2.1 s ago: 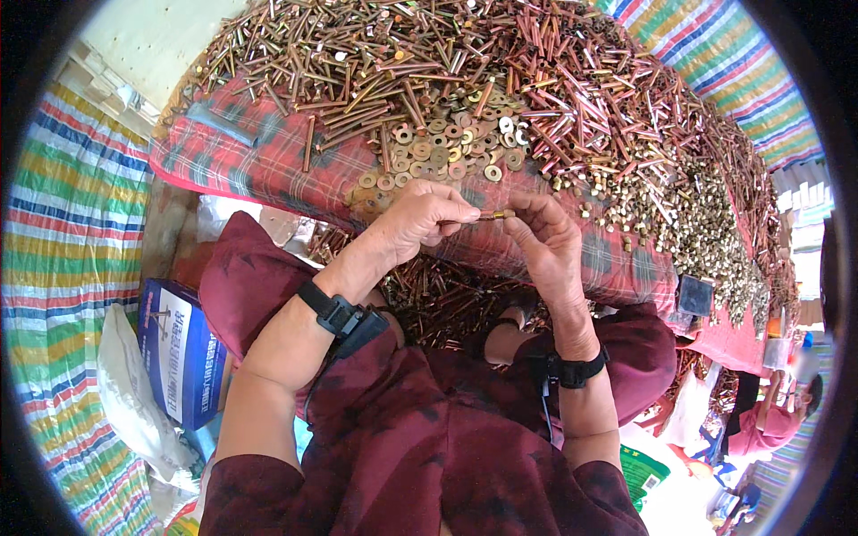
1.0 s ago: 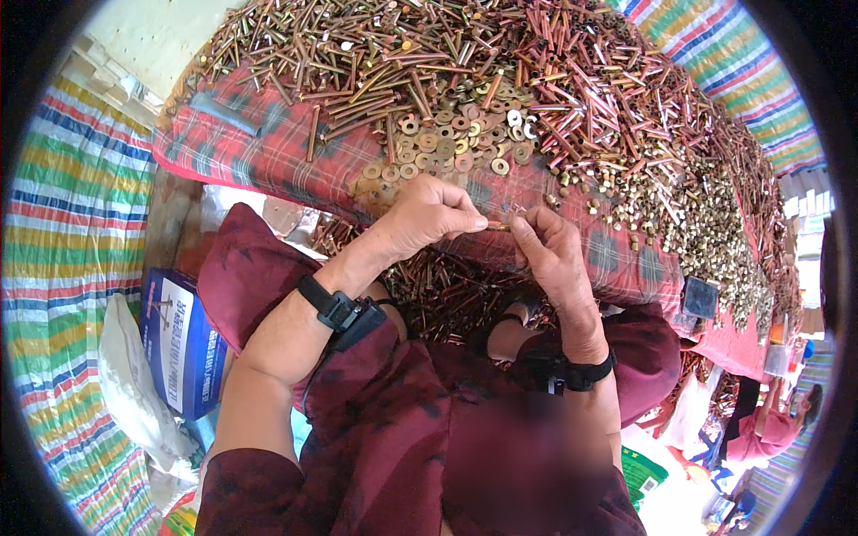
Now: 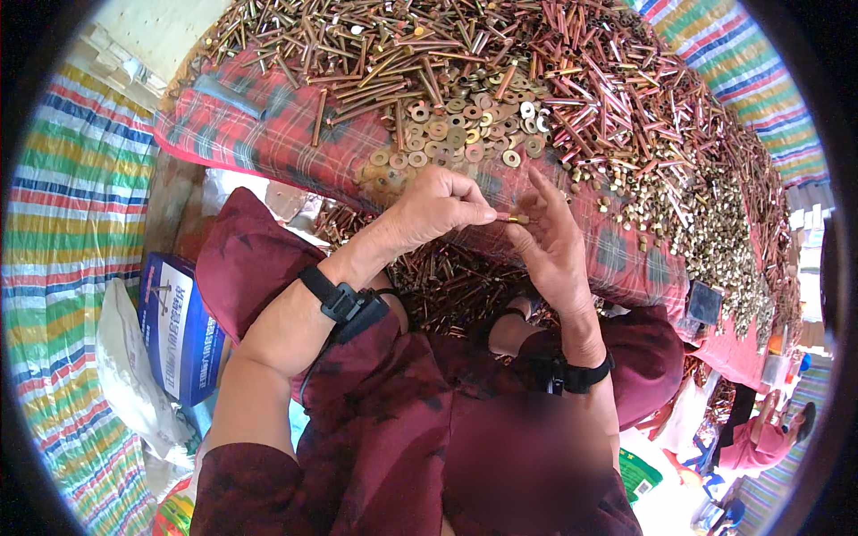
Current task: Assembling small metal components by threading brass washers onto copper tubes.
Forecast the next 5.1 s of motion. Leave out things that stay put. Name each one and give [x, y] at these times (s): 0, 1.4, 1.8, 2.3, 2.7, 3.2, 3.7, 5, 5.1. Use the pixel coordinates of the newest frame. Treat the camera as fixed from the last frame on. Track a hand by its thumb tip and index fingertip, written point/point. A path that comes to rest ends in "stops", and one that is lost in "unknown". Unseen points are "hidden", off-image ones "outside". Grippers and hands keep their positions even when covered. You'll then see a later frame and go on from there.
brass bolt: hidden hidden [443, 140] [479, 176] [517, 202] [465, 177] [482, 175] [521, 198] [523, 199]
brass washer: [511, 158] [512, 162] [515, 153] [519, 180] [538, 196] [467, 176] [479, 176] [513, 200] [514, 201]
brass washer: hidden hidden hidden [515, 158] [515, 158] [512, 159] [512, 158] [517, 198] [519, 201]
left hand: [493, 216]/[485, 221] [410, 138]/[397, 117] [445, 153]/[449, 148] [501, 185]/[489, 170] [513, 209]/[521, 192] [454, 173]/[459, 173] [466, 173]/[468, 174] [509, 195]/[505, 196] [510, 197]/[506, 197]
right hand: [518, 216]/[535, 175] [509, 165]/[518, 154] [515, 157]/[521, 158] [523, 186]/[520, 181] [541, 197]/[540, 189] [509, 171]/[518, 166] [558, 157]/[580, 159] [559, 200]/[555, 200] [558, 200]/[555, 200]

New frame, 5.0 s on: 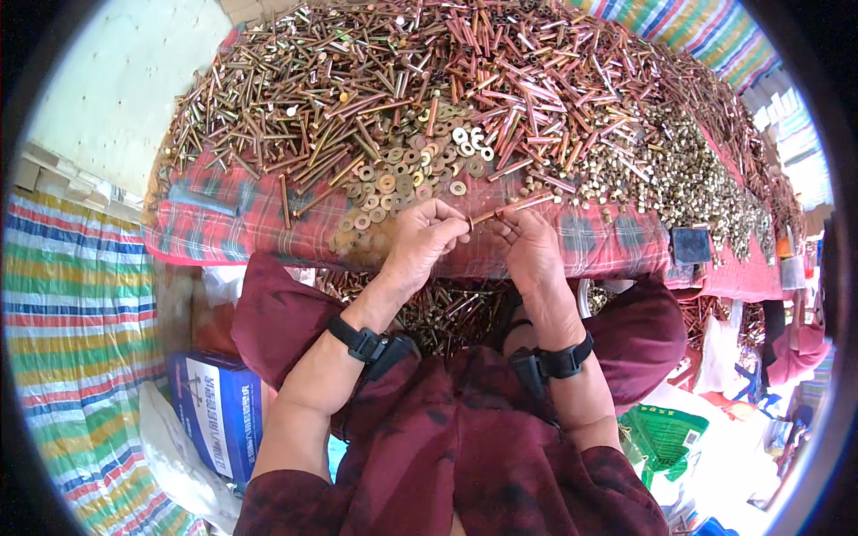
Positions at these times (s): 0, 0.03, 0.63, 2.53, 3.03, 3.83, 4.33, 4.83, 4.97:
brass bolt: [476, 220] [477, 220] [453, 208] [450, 246] [445, 246] [447, 248] hidden hidden hidden
copper tube: [526, 204] [527, 204] [462, 200] [462, 244] [458, 245] [458, 247] hidden hidden hidden
small brass nut: hidden hidden [513, 209] [479, 242] [474, 244] [472, 245] hidden hidden hidden
brass bolt: [315, 201] [315, 201] [315, 201] [315, 201] [315, 201] [315, 201] [314, 196] [410, 207] [437, 211]
left hand: [464, 222]/[461, 223] [465, 223]/[463, 223] [458, 212]/[463, 212] [445, 245]/[439, 252] [444, 244]/[439, 251] [444, 244]/[440, 252] [343, 188]/[339, 190] [409, 219]/[401, 226] [433, 216]/[429, 233]
right hand: [512, 208]/[510, 209] [511, 208]/[509, 209] [494, 213]/[500, 207] [474, 244]/[473, 243] [471, 245]/[476, 202] [470, 245]/[486, 190] [460, 200]/[467, 190] [466, 185]/[470, 185] [465, 197]/[462, 196]

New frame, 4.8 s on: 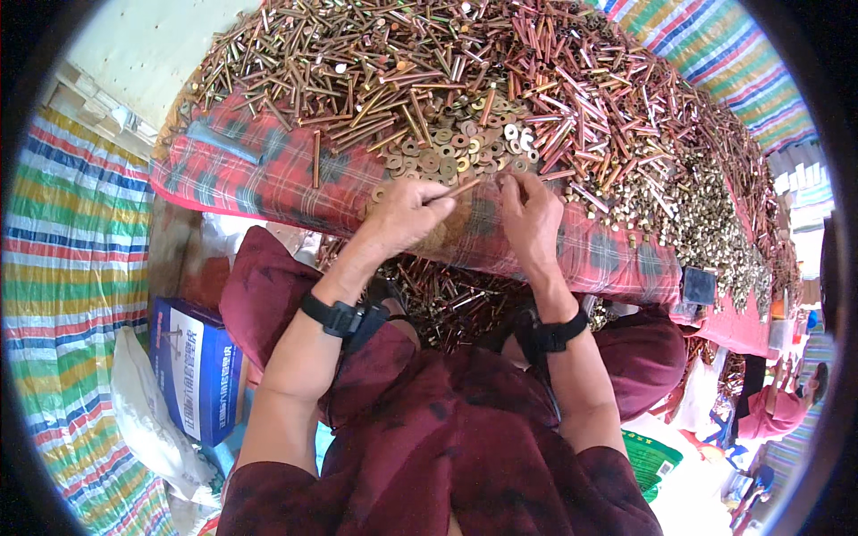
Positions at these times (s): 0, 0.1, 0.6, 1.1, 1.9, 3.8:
brass bolt: [456, 190] [484, 200] [483, 204] [487, 202] [499, 216] [497, 231]
brass washer: [503, 180] [502, 191] [499, 194] [500, 197] hidden hidden
copper tube: [555, 174] [555, 174] [553, 174] [535, 187] [506, 214] [506, 231]
small brass nut: hidden hidden hidden hidden [557, 216] [522, 231]
left hand: [449, 203]/[437, 208] [475, 205]/[465, 221] [477, 197]/[469, 206] [478, 198]/[472, 203] [491, 212]/[486, 221] [494, 225]/[483, 234]
right hand: [510, 182]/[511, 183] [508, 193]/[503, 191] [553, 184]/[546, 167] [552, 183]/[545, 183] [554, 225]/[559, 218] [532, 222]/[527, 233]

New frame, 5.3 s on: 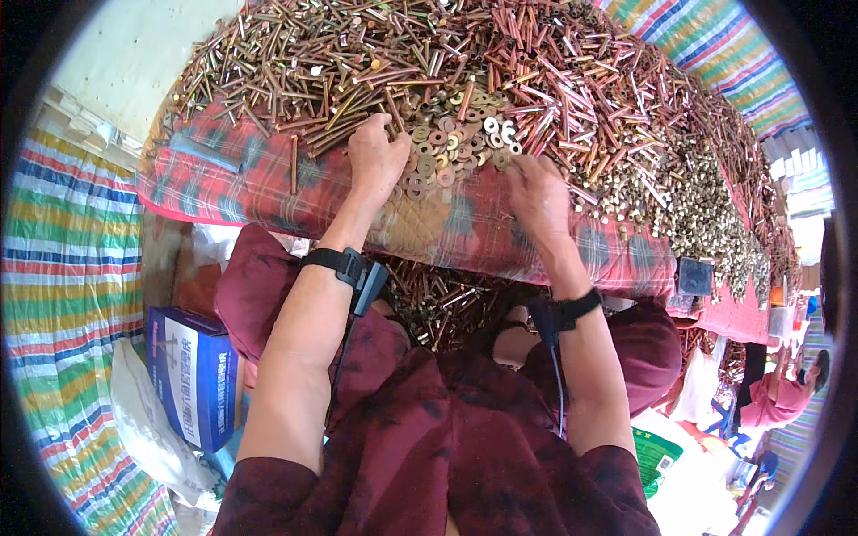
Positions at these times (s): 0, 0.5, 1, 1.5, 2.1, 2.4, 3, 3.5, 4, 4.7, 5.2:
brass bolt: [390, 131] [433, 188] [470, 209] [478, 193] [487, 204] [461, 216] [473, 210] [470, 214] [474, 217] [479, 225] [480, 222]
brass washer: [503, 158] [498, 165] [488, 195] [472, 197] [476, 206] [470, 215] hidden hidden hidden hidden hidden
copper tube: hidden hidden hidden [573, 185] [537, 197] [507, 209] [487, 207] [485, 211] [486, 216] stops
small brass nut: hidden hidden hidden hidden hidden hidden [540, 200] [516, 207] [504, 214] stops
left hand: [408, 134]/[389, 118] [442, 173]/[448, 188] [466, 202]/[469, 221] [464, 198]/[465, 213] [472, 208]/[467, 217] [468, 196]/[467, 199] [471, 203]/[466, 215] [465, 207]/[454, 220] [472, 210]/[459, 221] [476, 219]/[464, 225] [476, 219]/[463, 225]
right hand: [512, 167]/[518, 161] [507, 169]/[507, 172] [501, 200]/[503, 185] [581, 197]/[588, 186] [547, 192]/[555, 185] [517, 208]/[523, 200] [540, 208]/[540, 202] [525, 206]/[524, 199] [508, 216]/[505, 205] [505, 217]/[514, 177] [504, 226]/[522, 175]

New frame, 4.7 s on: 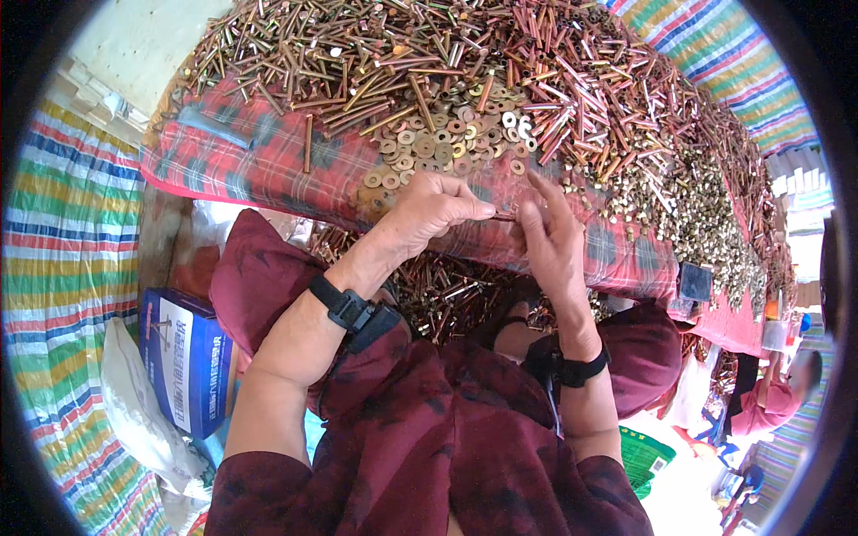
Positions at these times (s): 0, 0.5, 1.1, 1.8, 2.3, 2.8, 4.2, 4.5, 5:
brass bolt: [493, 216] [494, 213] [488, 280] hidden hidden hidden hidden hidden hidden
copper tube: [504, 217] [504, 213] [493, 286] hidden hidden hidden hidden hidden hidden
small brass nut: [519, 218] [517, 213] [512, 307] hidden hidden hidden hidden hidden hidden
brass bolt: hidden hidden hidden [437, 105] [478, 176] [447, 163] [492, 195] [492, 199] [487, 207]
brass washer: [517, 166] [517, 166] [517, 166] [515, 168] [516, 177] [459, 151] hidden hidden hidden
copper tube: [485, 94] [485, 94] [485, 94] [485, 94] [485, 94] [486, 89] [504, 192] [505, 197] [499, 207]
small brass nut: hidden hidden hidden hidden hidden hidden [578, 223] [542, 203] [515, 206]
left hand: [491, 209]/[479, 215] [490, 210]/[477, 215] [500, 255]/[485, 256] [461, 125]/[456, 120] [497, 179]/[497, 172] [442, 155]/[438, 156] [491, 188]/[477, 202] [491, 192]/[479, 204] [488, 199]/[472, 209]
right hand: [520, 210]/[530, 172] [517, 219]/[537, 170] [527, 202]/[527, 184] [509, 177]/[522, 174] [517, 177]/[518, 183] [491, 117]/[486, 101] [577, 228]/[582, 215] [545, 213]/[537, 201] [517, 209]/[517, 201]

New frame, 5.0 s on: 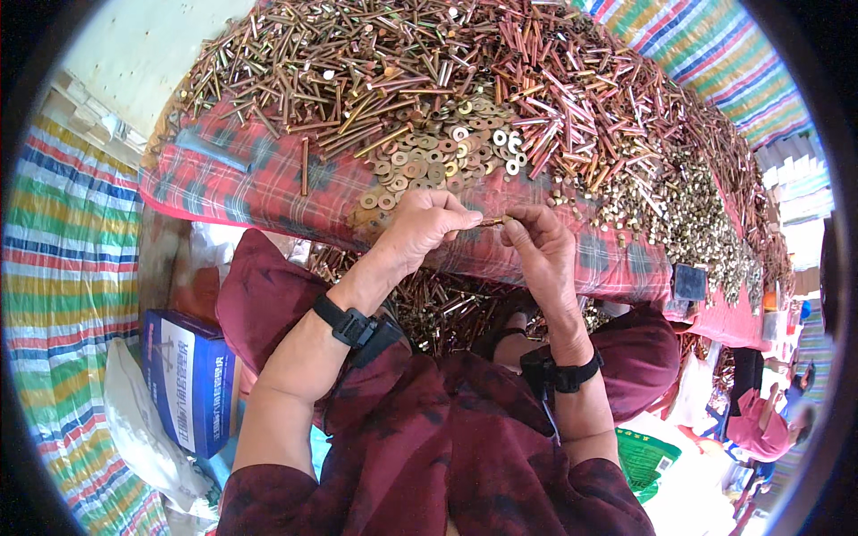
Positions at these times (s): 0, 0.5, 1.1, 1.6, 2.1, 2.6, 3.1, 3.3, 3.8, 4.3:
brass bolt: hidden hidden hidden hidden [396, 134] [447, 151] [467, 201] [477, 186] [485, 193] [488, 205]
brass washer: hidden hidden hidden hidden [526, 173] [500, 176] [480, 193] [471, 192] [474, 198] [477, 207]
copper tube: hidden hidden hidden hidden hidden hidden hidden [545, 163] [529, 178] [525, 202]
left hand: [480, 214]/[465, 225] [480, 220]/[468, 229] [482, 216]/[467, 225] [481, 218]/[467, 227] [388, 143]/[379, 130] [449, 162]/[443, 160] [475, 207]/[472, 209] [468, 195]/[467, 207] [467, 200]/[465, 209] [469, 209]/[467, 216]
right hand: [508, 222]/[508, 215] [514, 214]/[516, 192] [513, 215]/[537, 165] [506, 220]/[533, 165] [517, 178]/[525, 174] [506, 181]/[506, 177] [488, 206]/[489, 187] [528, 169]/[540, 165] [515, 178]/[544, 158] [519, 198]/[537, 185]

